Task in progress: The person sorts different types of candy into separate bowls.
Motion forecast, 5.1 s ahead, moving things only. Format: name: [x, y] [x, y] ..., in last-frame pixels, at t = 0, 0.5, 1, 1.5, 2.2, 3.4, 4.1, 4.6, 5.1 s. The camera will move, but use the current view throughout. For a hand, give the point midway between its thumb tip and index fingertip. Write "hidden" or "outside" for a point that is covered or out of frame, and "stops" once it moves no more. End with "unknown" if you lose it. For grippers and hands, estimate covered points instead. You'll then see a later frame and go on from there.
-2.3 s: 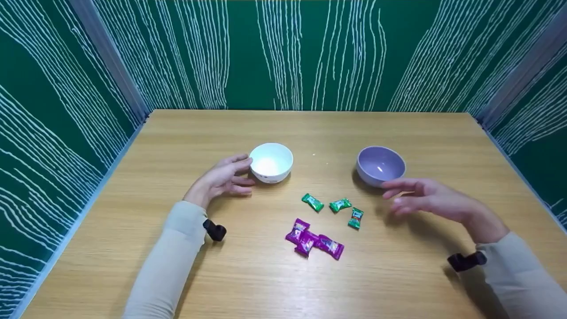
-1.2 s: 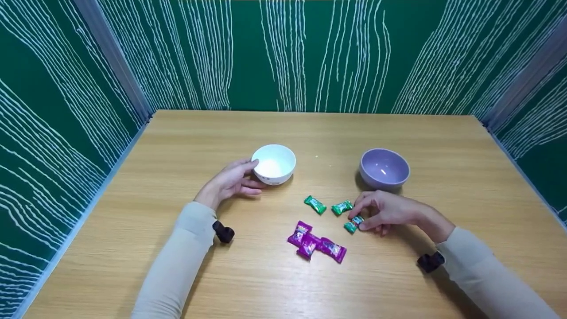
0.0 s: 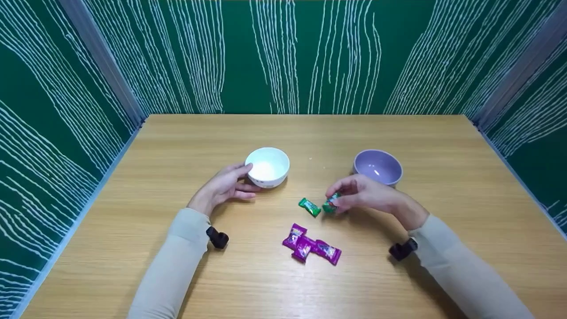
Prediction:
green wrapped candy: [333, 200] [304, 188] [286, 169] [274, 165] [267, 170] stops
right hand: [342, 198] [317, 184] [299, 163] [288, 157] [278, 159] [302, 163] [338, 200] [342, 204] [342, 204]

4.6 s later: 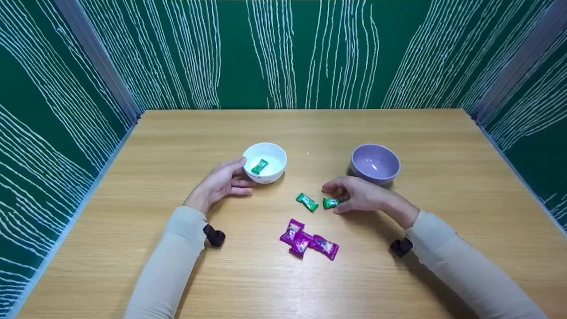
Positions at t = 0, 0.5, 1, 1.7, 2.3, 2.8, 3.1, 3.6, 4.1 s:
green wrapped candy: [330, 203] [330, 199] [325, 192] [322, 196] [312, 183] [302, 174] [294, 168] [278, 159] [271, 158]
right hand: [340, 198] [340, 199] [333, 195] [329, 189] [320, 176] [311, 165] [303, 159] [288, 151] [282, 150]

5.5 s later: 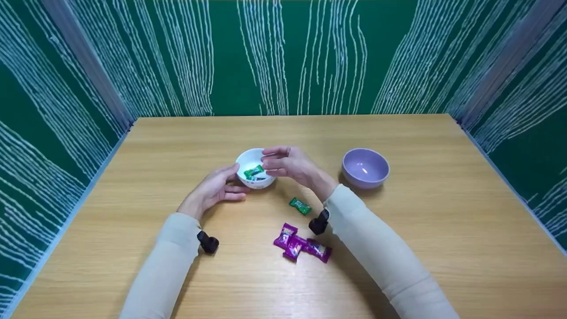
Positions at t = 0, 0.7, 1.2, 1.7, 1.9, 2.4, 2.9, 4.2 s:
green wrapped candy: [300, 206] [300, 206] [300, 206] [297, 204] [296, 203] [296, 205] [295, 197] [282, 178]
right hand: [275, 156] [292, 183] [301, 196] [306, 203] [307, 205] [306, 206] [306, 200] [292, 177]

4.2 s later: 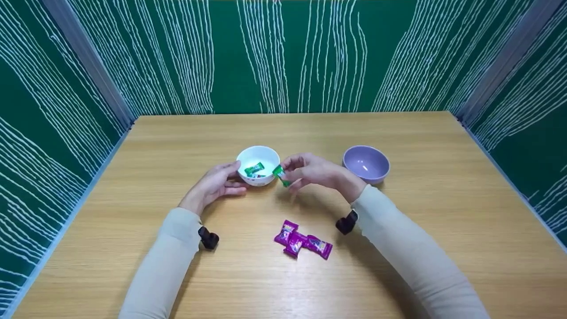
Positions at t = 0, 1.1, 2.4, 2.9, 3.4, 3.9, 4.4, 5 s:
green wrapped candy: [282, 175] [263, 158] [261, 159] [266, 169] stops
left hand: [251, 161] [252, 163] [251, 162] [252, 162] [250, 161] [250, 152] [261, 144] [288, 148]
right hand: [292, 174] [273, 152] [270, 151] [273, 150] [274, 149] [278, 150] [292, 146] [323, 147]

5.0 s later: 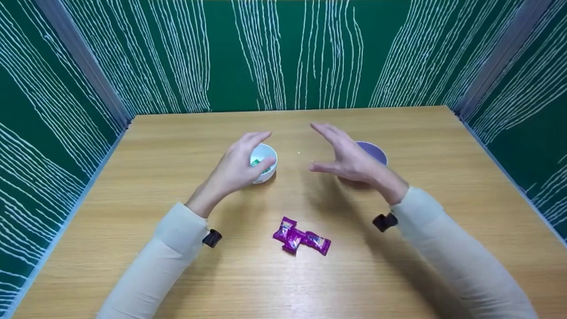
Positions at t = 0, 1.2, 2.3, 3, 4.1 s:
purple wrapped candy: [284, 229] [284, 229] [286, 225] [286, 219] [319, 205]
left hand: [285, 145] [306, 210] [305, 227] [299, 218] [335, 201]
right hand: [320, 143] [387, 139] [387, 147] stops

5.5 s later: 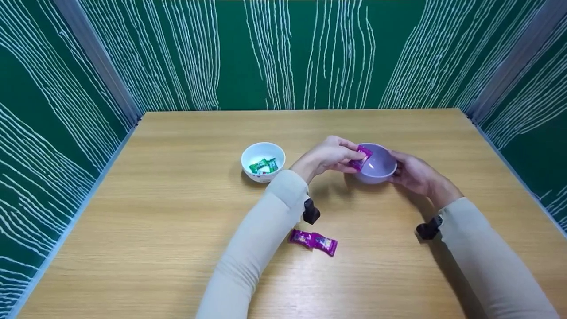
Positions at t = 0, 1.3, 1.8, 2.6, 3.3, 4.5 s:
purple wrapped candy: [361, 157] [366, 157] [363, 153] [369, 170] stops
left hand: [376, 153] [378, 151] [376, 147] [373, 153] [354, 204] [340, 249]

